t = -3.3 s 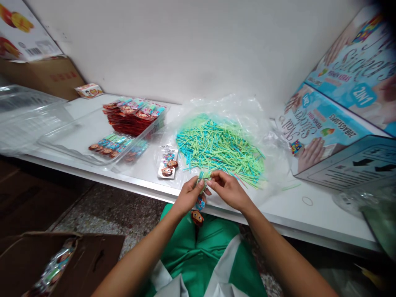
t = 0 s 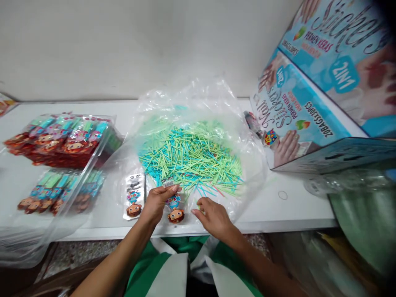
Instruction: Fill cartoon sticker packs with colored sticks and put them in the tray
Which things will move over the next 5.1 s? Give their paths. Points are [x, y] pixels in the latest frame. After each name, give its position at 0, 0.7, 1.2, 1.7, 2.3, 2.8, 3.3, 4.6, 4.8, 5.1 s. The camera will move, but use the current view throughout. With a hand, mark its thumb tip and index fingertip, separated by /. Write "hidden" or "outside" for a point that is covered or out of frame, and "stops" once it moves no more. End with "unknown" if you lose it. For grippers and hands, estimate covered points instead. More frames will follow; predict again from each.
cartoon girl sticker pack: [174, 204] [165, 210] [166, 211] [166, 211] [164, 211] [164, 211] hidden [168, 200] [166, 204] [163, 208]
bunch of green and blue sticks: hidden hidden hidden hidden [196, 161] [201, 166] [192, 200] [203, 202] [204, 186] [197, 213]
left hand: [178, 189]/[178, 187] [165, 199]/[169, 194] [165, 198]/[170, 194] [164, 198]/[170, 195] [163, 198]/[169, 195] [162, 196]/[167, 193] [198, 189]/[202, 185] [169, 192]/[173, 187] [167, 196]/[171, 191] [164, 197]/[167, 193]
right hand: [194, 211]/[197, 208] [205, 194]/[211, 188] [219, 177]/[217, 174] [198, 178]/[201, 177] [195, 162]/[196, 160] [197, 165]/[195, 169] [186, 201]/[182, 191] [196, 196]/[193, 196] [198, 184]/[195, 186] [199, 217]/[200, 214]

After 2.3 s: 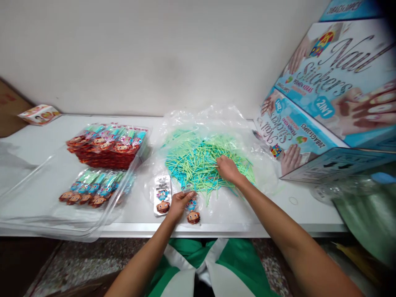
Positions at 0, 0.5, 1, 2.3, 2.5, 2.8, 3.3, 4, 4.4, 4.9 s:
cartoon girl sticker pack: [192, 207] [194, 206] hidden [204, 192] [202, 196] [199, 200] [202, 204] [202, 205] [198, 195] [203, 205]
bunch of green and blue sticks: [218, 166] [225, 168] [220, 195] [229, 197] [229, 184] [220, 212] [223, 191] [224, 197] [216, 199] [218, 189]
left hand: [193, 194]/[195, 193] [194, 191]/[195, 191] [229, 182]/[230, 180] [206, 183]/[206, 181] [205, 186]/[205, 184] [201, 188]/[201, 186] [204, 190]/[204, 190] [207, 194]/[207, 191] [208, 191]/[209, 190] [208, 188]/[210, 190]
right hand: [217, 166]/[217, 165] [224, 166]/[219, 170] [213, 197]/[208, 189] [224, 191]/[219, 193] [226, 181]/[221, 184] [222, 216]/[222, 214] [222, 192]/[221, 183] [221, 196]/[219, 197] [215, 201]/[213, 201] [220, 191]/[221, 195]

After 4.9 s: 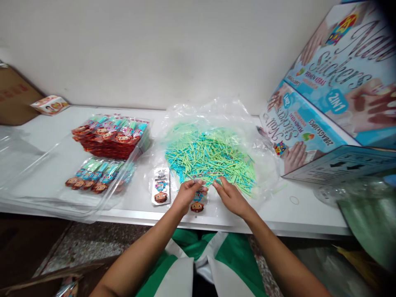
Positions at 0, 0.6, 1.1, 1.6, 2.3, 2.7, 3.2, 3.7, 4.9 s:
cartoon girl sticker pack: [198, 197] [199, 204] [197, 202] [202, 196] [200, 215] [198, 209] [201, 209] [204, 211] [204, 213]
bunch of green and blue sticks: [215, 182] [210, 184] [212, 187] [210, 194] [209, 197] [202, 190] [205, 188] [208, 191] [208, 193]
left hand: [204, 180]/[207, 183] [211, 190]/[213, 191] [210, 192]/[208, 195] [206, 194]/[210, 194] [217, 200]/[215, 204] [205, 189]/[209, 193] [207, 188]/[210, 192] [209, 189]/[213, 194] [210, 192]/[216, 196]
right hand: [216, 184]/[217, 189] [211, 186]/[214, 192] [212, 191]/[206, 183] [214, 199]/[206, 179] [201, 177]/[200, 177] [206, 182]/[206, 185] [209, 183]/[207, 184] stops

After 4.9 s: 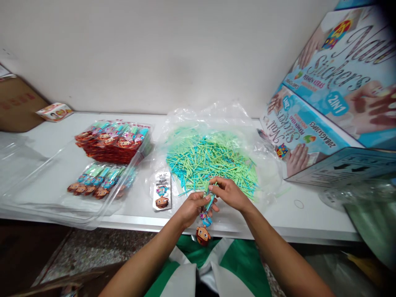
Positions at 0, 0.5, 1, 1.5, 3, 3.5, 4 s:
cartoon girl sticker pack: [206, 219] [206, 219] [201, 208] [195, 202] [78, 181] stops
bunch of green and blue sticks: [210, 198] [209, 196] [205, 187] [196, 188] [85, 172] [87, 170] [87, 170]
left hand: [212, 197]/[218, 201] [212, 197]/[217, 202] [207, 191]/[208, 194] [201, 195]/[197, 190] [90, 171]/[75, 170] [123, 174]/[126, 170] unknown
right hand: [210, 188]/[209, 189] [211, 189]/[208, 187] [206, 188]/[206, 178] [204, 189]/[203, 170] [204, 186]/[202, 174] [189, 191]/[187, 187] [212, 195]/[208, 192]

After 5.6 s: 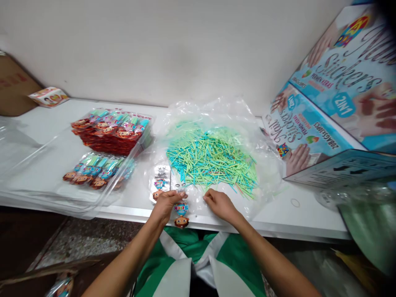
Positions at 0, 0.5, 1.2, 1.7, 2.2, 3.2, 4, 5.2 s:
cartoon girl sticker pack: [181, 210] [188, 207] [188, 208] [188, 208] [188, 208] [194, 208] [189, 201] [195, 203]
bunch of green sticks: hidden hidden [238, 173] [245, 165] [252, 165] [220, 187] [212, 188] [226, 183]
left hand: [186, 193]/[184, 198] [193, 192]/[190, 195] [193, 193]/[192, 196] [194, 192]/[192, 196] [193, 193]/[192, 196] [201, 193]/[198, 196] [197, 186]/[195, 189] [204, 190]/[200, 193]
right hand: [205, 197]/[206, 199] [250, 170]/[249, 169] [237, 170]/[240, 175] [243, 164]/[244, 168] [251, 165]/[248, 169] [218, 190]/[217, 191] [212, 190]/[214, 191] [222, 185]/[221, 188]

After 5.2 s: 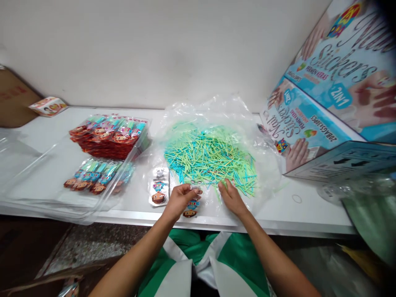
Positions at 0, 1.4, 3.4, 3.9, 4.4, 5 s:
cartoon girl sticker pack: [192, 204] [191, 209] [196, 201] [201, 201] [197, 224] [197, 222]
bunch of green sticks: [223, 182] [210, 189] [211, 196] [210, 199] [206, 195] [200, 192]
left hand: [200, 190]/[197, 193] [204, 195]/[201, 199] [205, 200]/[207, 201] [204, 202]/[209, 198] [210, 200]/[209, 206] [205, 196]/[208, 201]
right hand: [219, 185]/[219, 188] [206, 194]/[201, 181] [218, 206]/[213, 206] [215, 206]/[206, 198] [202, 186]/[197, 183] [204, 188]/[204, 190]

